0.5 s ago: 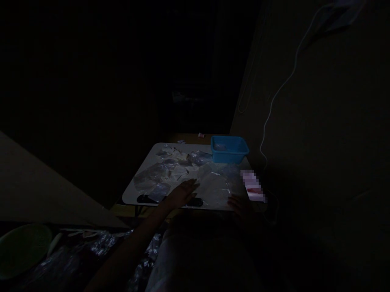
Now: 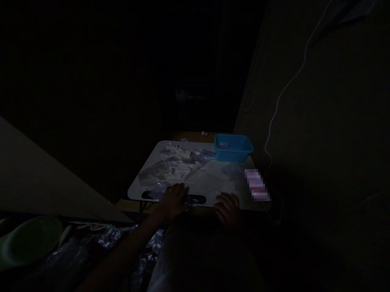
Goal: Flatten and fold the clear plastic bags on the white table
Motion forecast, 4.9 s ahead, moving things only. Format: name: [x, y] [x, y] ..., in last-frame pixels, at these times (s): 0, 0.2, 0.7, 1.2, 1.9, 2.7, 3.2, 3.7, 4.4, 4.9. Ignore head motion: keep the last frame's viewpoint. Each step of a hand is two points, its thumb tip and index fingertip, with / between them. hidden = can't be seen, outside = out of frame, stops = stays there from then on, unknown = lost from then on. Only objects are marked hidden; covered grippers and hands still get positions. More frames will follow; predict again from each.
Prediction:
clear plastic bag: [204, 191] [206, 191] [212, 184] [210, 183] [210, 184] [212, 185] [214, 185] [213, 185] [213, 188] [208, 189]
left hand: [189, 205]/[189, 187] [188, 212]/[193, 189] [194, 191]/[197, 191] [189, 179]/[191, 176] [188, 187]/[193, 178] [188, 184]/[190, 180] [194, 180]/[198, 177] unknown
right hand: [218, 210]/[214, 207] [219, 206]/[216, 208] [226, 195]/[223, 197] [226, 192]/[223, 187] [229, 194]/[225, 190] [231, 196]/[226, 193] [232, 196]/[227, 193] [232, 196]/[226, 193] [229, 194]/[226, 190] [226, 197]/[224, 192]

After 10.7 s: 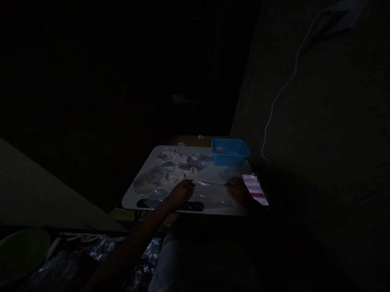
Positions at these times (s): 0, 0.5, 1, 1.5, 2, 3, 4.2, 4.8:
clear plastic bag: [210, 196] [209, 195] [209, 194] [210, 194] [203, 194] [201, 192] [208, 204] [207, 209]
left hand: [193, 190]/[196, 185] [191, 189]/[193, 183] [189, 190]/[192, 184] [193, 187]/[198, 180] [195, 193]/[197, 183] [179, 188]/[183, 180] [198, 203]/[201, 194] [197, 204]/[202, 192]
right hand: [229, 188]/[225, 188] [225, 186]/[224, 185] [227, 184]/[227, 186] [228, 182]/[225, 179] [199, 192]/[199, 182] [216, 191]/[211, 187] [220, 200]/[214, 195] [216, 200]/[209, 195]

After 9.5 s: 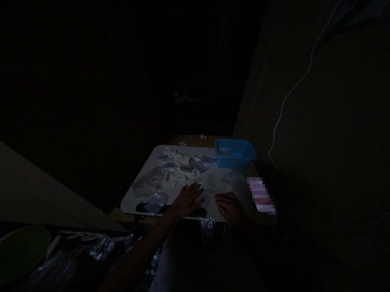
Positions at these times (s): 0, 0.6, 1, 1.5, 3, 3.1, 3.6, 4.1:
right hand: [218, 204]/[213, 204] [218, 204]/[213, 204] [218, 204]/[213, 204] [218, 204]/[213, 204] [219, 203]/[214, 204] [220, 203]/[213, 203] [224, 204]/[216, 197] [228, 216]/[224, 202]

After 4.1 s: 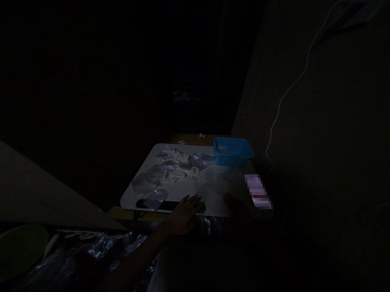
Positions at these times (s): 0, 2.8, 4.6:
clear plastic bag: [213, 209] [212, 199] [208, 196]
left hand: [194, 221]/[204, 204] [198, 197]/[203, 197] [198, 197]/[202, 197]
right hand: [226, 213]/[222, 199] [219, 198]/[218, 194] [219, 197]/[217, 195]

